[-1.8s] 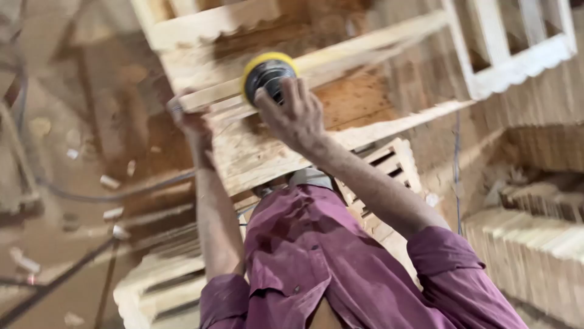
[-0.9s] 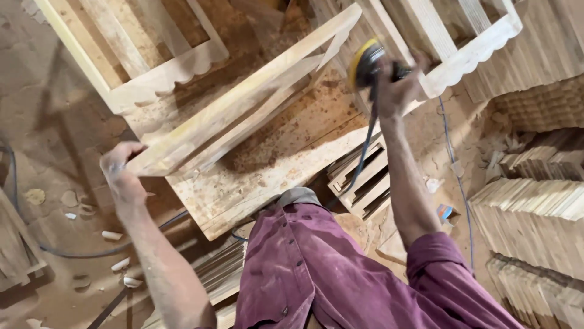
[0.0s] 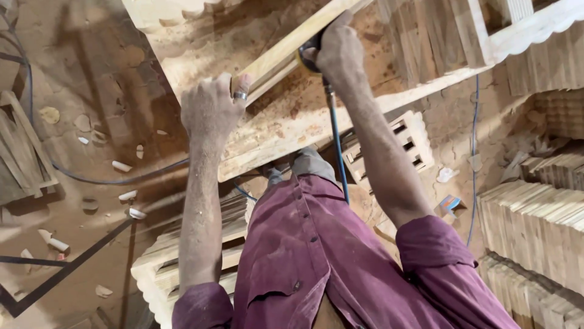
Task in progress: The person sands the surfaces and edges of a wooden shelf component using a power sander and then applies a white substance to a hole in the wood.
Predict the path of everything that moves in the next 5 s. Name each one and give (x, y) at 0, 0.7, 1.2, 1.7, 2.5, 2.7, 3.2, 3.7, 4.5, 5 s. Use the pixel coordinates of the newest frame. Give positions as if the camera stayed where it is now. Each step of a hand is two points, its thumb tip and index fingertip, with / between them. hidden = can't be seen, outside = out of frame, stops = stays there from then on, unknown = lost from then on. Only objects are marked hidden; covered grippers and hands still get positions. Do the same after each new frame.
black and yellow power sander: (315, 50) (235, 111) (322, 29) (308, 57) (328, 14) (320, 24) (265, 79) (266, 59) (328, 31) (276, 64)
slatted wooden shelf panel with scalloped edge: (283, 62) (271, 68) (293, 45) (302, 8) (298, 14) (290, 18) (278, 33) (274, 18) outside (265, 5)
left hand: (251, 75)/(230, 86) (228, 71)/(218, 83) (225, 73)/(216, 85) (248, 74)/(219, 75) (254, 76)/(226, 79) (255, 64)/(224, 72) (251, 46)/(222, 51) (228, 40)/(197, 43) (243, 36)/(216, 38) (235, 29)/(205, 34)
right hand: (310, 50)/(344, 23) (220, 121)/(238, 100) (313, 44)/(348, 17) (303, 59)/(321, 44) (318, 11)/outside (313, 16)/(334, 6) (249, 82)/(269, 71) (260, 71)/(274, 49) (324, 30)/(336, 18) (266, 67)/(285, 54)

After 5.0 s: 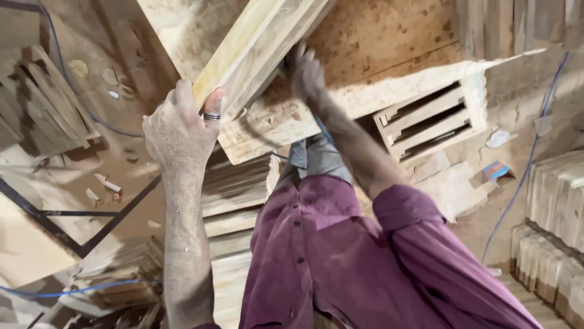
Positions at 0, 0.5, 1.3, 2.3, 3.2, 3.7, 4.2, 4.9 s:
black and yellow power sander: (292, 60) (292, 80) (297, 114) (365, 119) (390, 132) (323, 38) outside (267, 111)
slatted wooden shelf panel with scalloped edge: (263, 48) (280, 56) (312, 44) (321, 22) (286, 30) (280, 38) outside (260, 51)
left hand: (225, 89)/(190, 92) (223, 93)/(186, 86) (224, 105)/(225, 94) (321, 52)/(285, 36) (226, 5)/outside (246, 134)/(205, 123) (249, 121)/(226, 122) (203, 89)/(183, 96)
right hand: (280, 65)/(303, 47) (289, 87)/(303, 67) (297, 139)/(317, 96) (355, 131)/(406, 105) (382, 145)/(411, 128) (318, 52)/(336, 27) outside (266, 129)/(271, 104)

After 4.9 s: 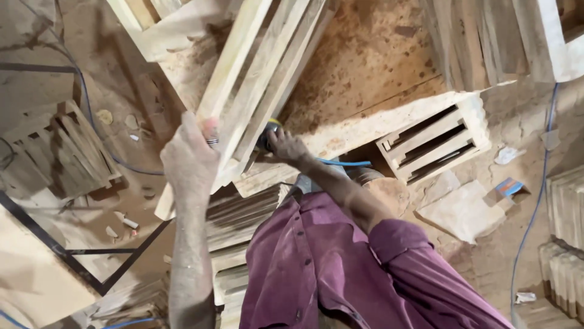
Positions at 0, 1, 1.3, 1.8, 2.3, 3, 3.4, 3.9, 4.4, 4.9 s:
black and yellow power sander: (268, 137) (331, 22) (290, 89) (295, 85) (337, 16) (272, 136) (257, 140) (287, 111) (272, 178) (340, 131)
slatted wooden shelf panel with scalloped edge: (255, 87) (273, 65) (268, 90) (275, 95) (278, 84) (276, 101) (276, 102) (269, 118) (289, 125) (294, 137)
left hand: (211, 120)/(195, 127) (233, 122)/(213, 132) (243, 128)/(223, 136) (254, 143)/(232, 145) (253, 160)/(232, 168) (251, 147)/(231, 134) (233, 138)/(228, 126) (246, 138)/(249, 122) (270, 135)/(273, 114) (266, 221)/(230, 188)
right hand: (269, 153)/(271, 131) (325, 32)/(347, 8) (283, 93)/(298, 73) (283, 100)/(309, 71) (333, 35)/outside (258, 145)/(283, 116) (258, 160)/(269, 127) (294, 124)/(309, 92) (256, 190)/(280, 162) (336, 148)/(372, 118)

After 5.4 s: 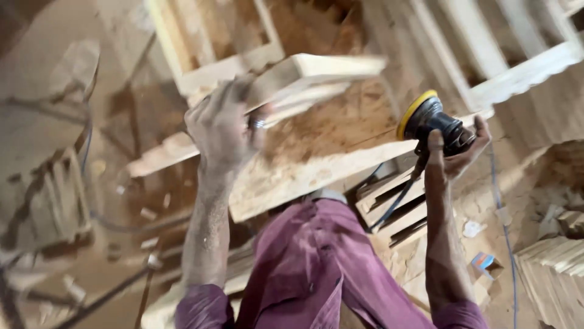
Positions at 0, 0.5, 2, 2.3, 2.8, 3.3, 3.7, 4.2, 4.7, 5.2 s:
black and yellow power sander: (433, 125) (412, 62) (333, 39) (333, 40) (371, 57) (302, 57) (295, 55) (298, 46) (301, 46) (293, 44)
slatted wooden shelf panel with scalloped edge: (274, 101) (218, 113) (217, 119) (222, 123) (228, 122) (254, 120) (245, 122) (240, 123) (246, 121) (247, 119)
left hand: (268, 104)/(253, 95) (300, 77)/(277, 75) (317, 80)/(279, 88) (292, 75)/(273, 84) (316, 71)/(272, 77) (248, 97)/(247, 105) (241, 97)/(240, 101) (276, 100)/(237, 106) (285, 104)/(244, 101) (285, 100)/(244, 93)
right hand: (435, 133)/(477, 119) (424, 48)/(449, 14) (328, 34)/(338, 30) (333, 28)/(342, 20) (373, 36)/outside (300, 33)/(322, 16) (296, 36)/(317, 16) (293, 34)/outside (292, 29)/outside (303, 22)/outside

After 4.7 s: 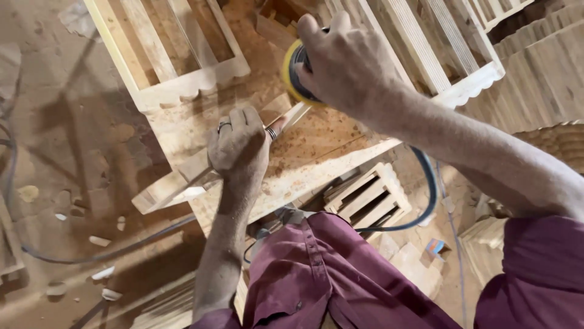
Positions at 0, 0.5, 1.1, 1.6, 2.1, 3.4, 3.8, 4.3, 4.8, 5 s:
black and yellow power sander: (307, 71) (299, 69) (333, 59) (285, 94) (279, 96) (291, 91) (297, 73) (279, 87) (308, 71) (308, 85)
slatted wooden shelf panel with scalloped edge: (246, 142) (246, 140) (265, 133) (262, 141) (260, 139) (264, 130) (265, 125) (261, 127) (266, 125) (268, 138)
left hand: (284, 124)/(245, 122) (282, 121)/(243, 114) (267, 112)/(239, 118) (220, 132)/(214, 144) (212, 144)/(213, 145) (249, 123)/(219, 138) (265, 123)/(216, 137) (264, 125)/(216, 142) (261, 128)/(217, 146) (223, 156)/(203, 157)
right hand: (298, 56)/(311, 29) (309, 50)/(315, 25) (321, 40)/(335, 4) (283, 71)/(290, 47) (279, 88)/(286, 57) (279, 83)/(290, 48) (289, 57)/(291, 30) (279, 60)/(287, 47) (298, 53)/(300, 30) (299, 79)/(314, 9)

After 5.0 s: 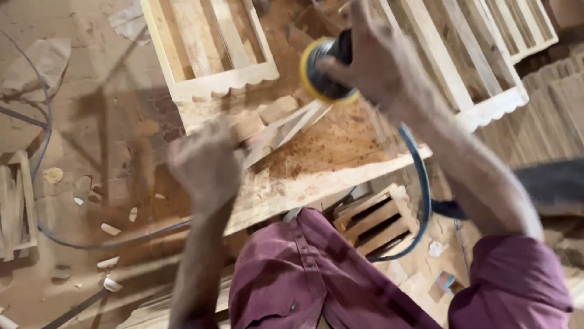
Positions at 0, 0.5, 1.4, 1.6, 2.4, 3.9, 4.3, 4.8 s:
black and yellow power sander: (332, 69) (297, 106) (335, 69) (308, 96) (314, 86) (231, 135) (282, 120) (268, 119)
slatted wooden shelf panel with scalloped edge: (287, 117) (299, 113) (296, 112) (282, 125) (292, 121) (298, 123) (292, 121) (285, 113)
left hand: (244, 128)/(226, 125) (252, 143)/(226, 130) (247, 144)/(219, 134) (250, 149)/(226, 138) (257, 150)/(233, 139) (244, 150)/(231, 142) (254, 151)/(240, 137) (255, 142)/(241, 128)
right hand: (325, 62)/outside (307, 91)/(317, 71) (325, 65)/(346, 17) (304, 99)/(320, 57) (306, 72)/(321, 46) (231, 145)/(226, 98) (282, 132)/(282, 84) (270, 134)/(263, 89)

